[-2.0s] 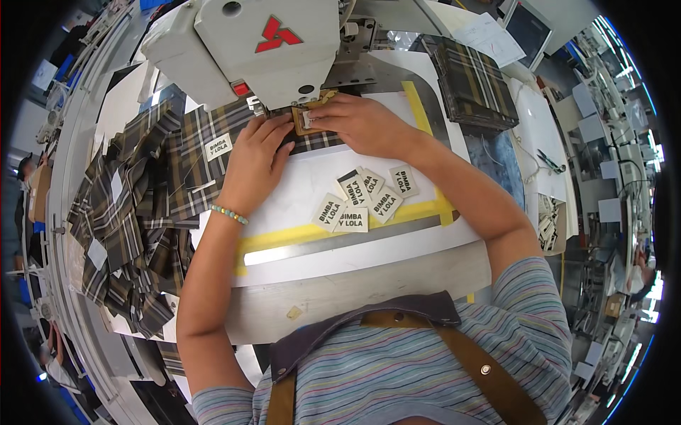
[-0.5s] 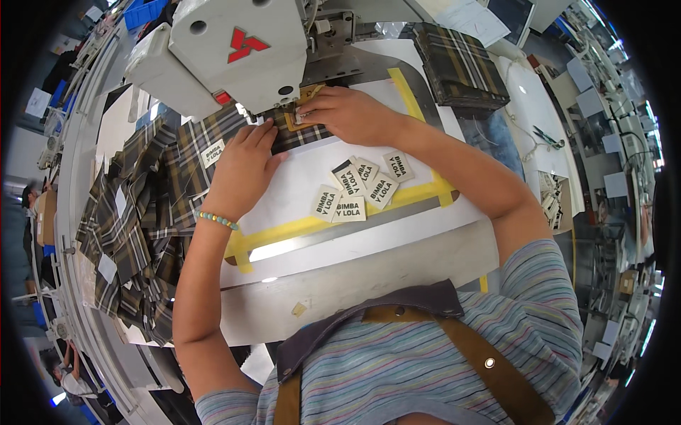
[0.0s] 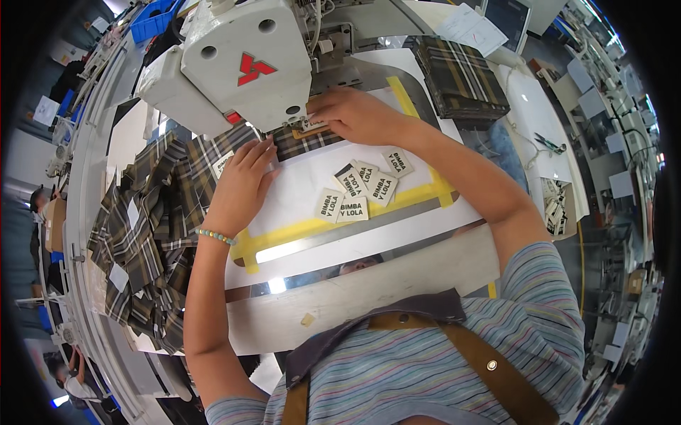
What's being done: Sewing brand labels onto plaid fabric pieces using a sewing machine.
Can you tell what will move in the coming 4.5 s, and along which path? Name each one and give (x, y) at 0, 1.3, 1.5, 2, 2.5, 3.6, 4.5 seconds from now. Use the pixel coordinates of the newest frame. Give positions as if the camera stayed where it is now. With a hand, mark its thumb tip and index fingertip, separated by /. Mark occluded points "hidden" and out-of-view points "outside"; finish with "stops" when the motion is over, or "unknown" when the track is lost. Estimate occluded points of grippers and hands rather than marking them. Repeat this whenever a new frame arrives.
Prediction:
plaid fabric piece: (301, 141) (316, 136) (317, 135) (318, 136) (309, 125) (306, 144) (291, 151)
BIMBA Y LOLA label: (310, 124) (295, 131) (297, 131) (298, 131) (290, 123) (309, 126) (307, 135)
left hand: (272, 173)/(273, 148) (287, 159)/(295, 136) (286, 157)/(297, 135) (287, 158)/(298, 138) (283, 146)/(291, 126) (284, 156)/(274, 136) (282, 165)/(275, 161)
right hand: (329, 124)/(311, 125) (361, 135)/(346, 129) (362, 134)/(348, 128) (364, 127)/(352, 122) (361, 125)/(354, 121) (345, 145)/(347, 128) (339, 158)/(335, 152)

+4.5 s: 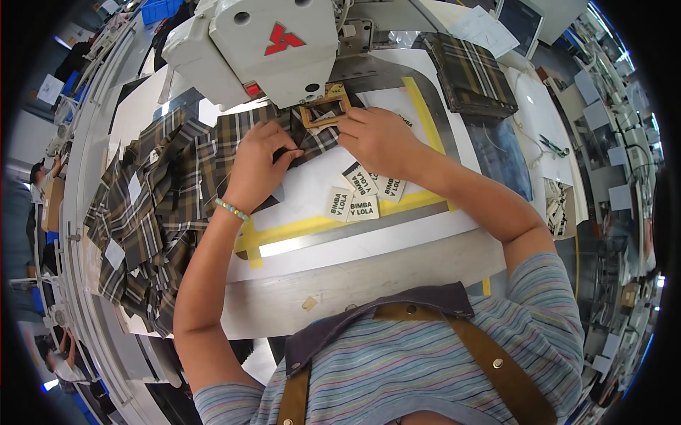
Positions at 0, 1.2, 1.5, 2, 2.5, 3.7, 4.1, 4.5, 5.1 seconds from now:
plaid fabric piece: (306, 138) (235, 144) (236, 139) (226, 142) (238, 138) stops
BIMBA Y LOLA label: (322, 123) (232, 150) hidden hidden hidden (224, 152) stops
thin white backing sheet: hidden hidden hidden (283, 193) (277, 190) (277, 159) (328, 140) (338, 130) (339, 127)
left hand: (294, 152)/(287, 147) (204, 179)/(201, 150) (254, 160)/(256, 129) (234, 161)/(235, 132) (238, 145)/(240, 130) (260, 119)/(277, 124) (317, 144)/(315, 147) (313, 149)/(313, 135) (326, 164)/(327, 137)
right hand: (353, 149)/(350, 143) (378, 142)/(384, 136) (332, 199)/(317, 182) (297, 236)/(269, 199) (297, 218)/(283, 201) (284, 167)/(290, 170) (342, 127)/(341, 131) (360, 115)/(363, 114) (371, 138)/(360, 120)

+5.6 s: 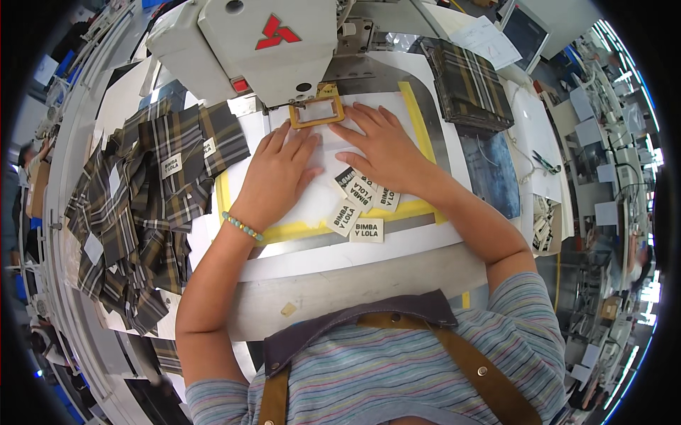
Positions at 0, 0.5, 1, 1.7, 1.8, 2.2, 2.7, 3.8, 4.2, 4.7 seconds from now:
plaid fabric piece: hidden hidden hidden (459, 80) (460, 80) (452, 85) (378, 102) (318, 124) stops
left hand: (315, 170)/(317, 136) (330, 173)/(321, 127) (334, 174)/(324, 129) (313, 168)/(314, 135) (312, 165)/(314, 138) (345, 169)/(358, 147) (351, 146)/(357, 136) (273, 178)/(281, 150) (275, 179)/(280, 152) (280, 181)/(287, 153)
right hand: (340, 157)/(334, 126) (340, 160)/(333, 128) (340, 160)/(334, 127) (468, 99)/(468, 96) (470, 99)/(472, 97) (449, 83)/(450, 79) (394, 140)/(391, 136) (373, 162)/(364, 132) (373, 163)/(366, 133) (378, 159)/(369, 128)

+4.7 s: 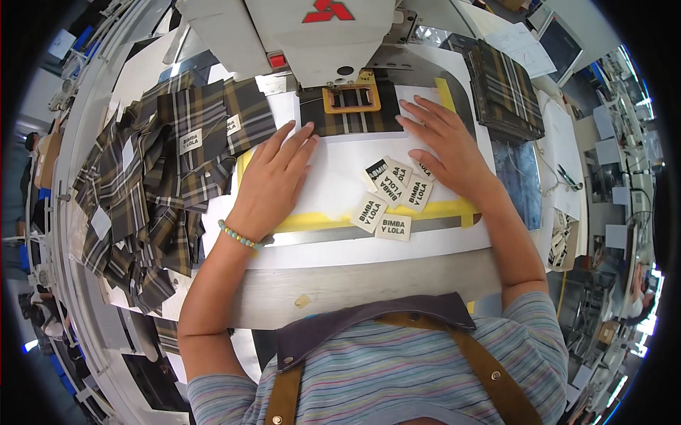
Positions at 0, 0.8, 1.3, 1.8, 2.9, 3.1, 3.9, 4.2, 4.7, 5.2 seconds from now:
plaid fabric piece: (349, 112) (349, 111) (349, 111) (349, 111) (349, 111) (352, 117) (355, 119) (354, 120) (350, 121) (343, 124)
BIMBA Y LOLA label: (429, 125) (429, 125) (431, 119) (431, 117) (371, 136) (359, 105) (352, 102) (350, 101) (349, 102) (339, 103)
left hand: (305, 167)/(315, 138) (295, 164)/(304, 141) (300, 164)/(308, 147) (366, 163)/(374, 147) (353, 144)/(353, 139) (319, 128)/(327, 114) (336, 143)/(342, 107) (339, 144)/(341, 109) (341, 142)/(338, 108) (322, 130)/(325, 109)
right hand: (409, 154)/(402, 121) (476, 113)/(473, 96) (443, 137)/(443, 138) (445, 140)/(441, 140) (384, 125)/(380, 122) (366, 91)/(361, 90) (351, 91)/(352, 88) (366, 95)/(360, 87) (378, 120)/(362, 108) (371, 120)/(346, 108)

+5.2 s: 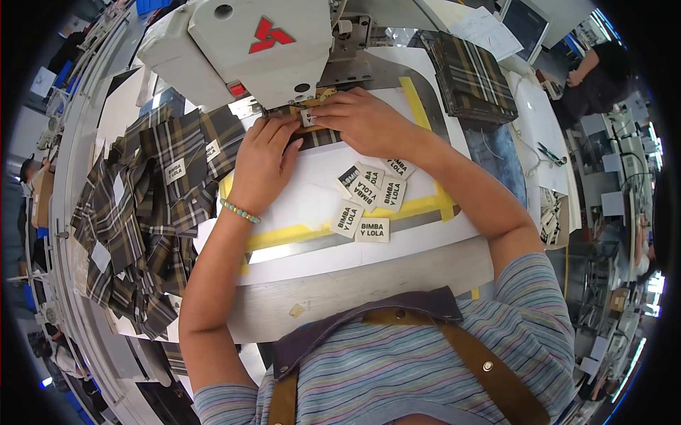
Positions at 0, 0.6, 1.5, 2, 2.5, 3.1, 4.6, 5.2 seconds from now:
plaid fabric piece: (317, 136) (314, 136) (312, 136) (308, 127) (318, 117) (306, 132) (323, 125) (315, 117)
left hand: (297, 145)/(298, 124) (288, 144)/(291, 122) (291, 152)/(293, 129) (286, 147)/(287, 119) (267, 161)/(270, 136) (287, 161)/(296, 139) (290, 147)/(303, 122) (271, 141)/(280, 118)
right hand: (344, 129)/(318, 121) (338, 129)/(314, 124) (337, 129)/(316, 124) (330, 121)/(312, 116) (354, 99)/(336, 93) (336, 128)/(317, 125) (364, 120)/(356, 112) (362, 120)/(351, 104)

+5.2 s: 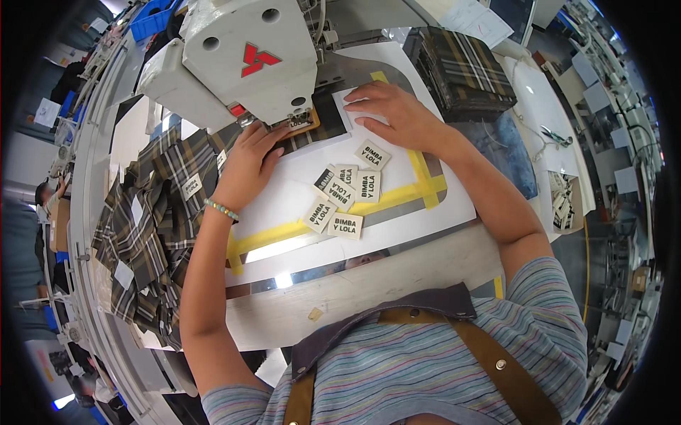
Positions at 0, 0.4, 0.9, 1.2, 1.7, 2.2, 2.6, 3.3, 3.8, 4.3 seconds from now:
plaid fabric piece: (317, 126) (299, 136) (317, 137) (309, 134) (246, 145) (230, 164) (222, 160) (220, 175) stops
BIMBA Y LOLA label: (221, 158) (221, 158) (221, 158) (221, 158) (250, 152) (229, 172) (224, 176) (217, 182) stops
BIMBA Y LOLA label: (300, 121) (304, 133) (304, 133) (312, 133) hidden hidden hidden hidden hidden hidden
BIMBA Y LOLA label with dark edge: (335, 188) (335, 188) (335, 188) (335, 188) (335, 188) (335, 188) (360, 197) (371, 189) (395, 192) (395, 192)
left hand: (279, 154)/(285, 131) (260, 162)/(258, 141) (290, 160)/(279, 135) (288, 147)/(278, 141) (225, 179)/(219, 179) (201, 174)/(209, 148) (256, 175)/(243, 139) (324, 217)/(328, 176) (329, 203)/(326, 163) (311, 209)/(310, 148)
right hand: (363, 124)/(351, 110) (349, 139)/(336, 113) (357, 150)/(364, 135) (346, 146)/(348, 138) (356, 169)/(355, 164) (370, 145)/(372, 140) (377, 183)/(372, 171) (362, 194)/(364, 191) (349, 174)/(339, 160) (322, 186)/(315, 179)

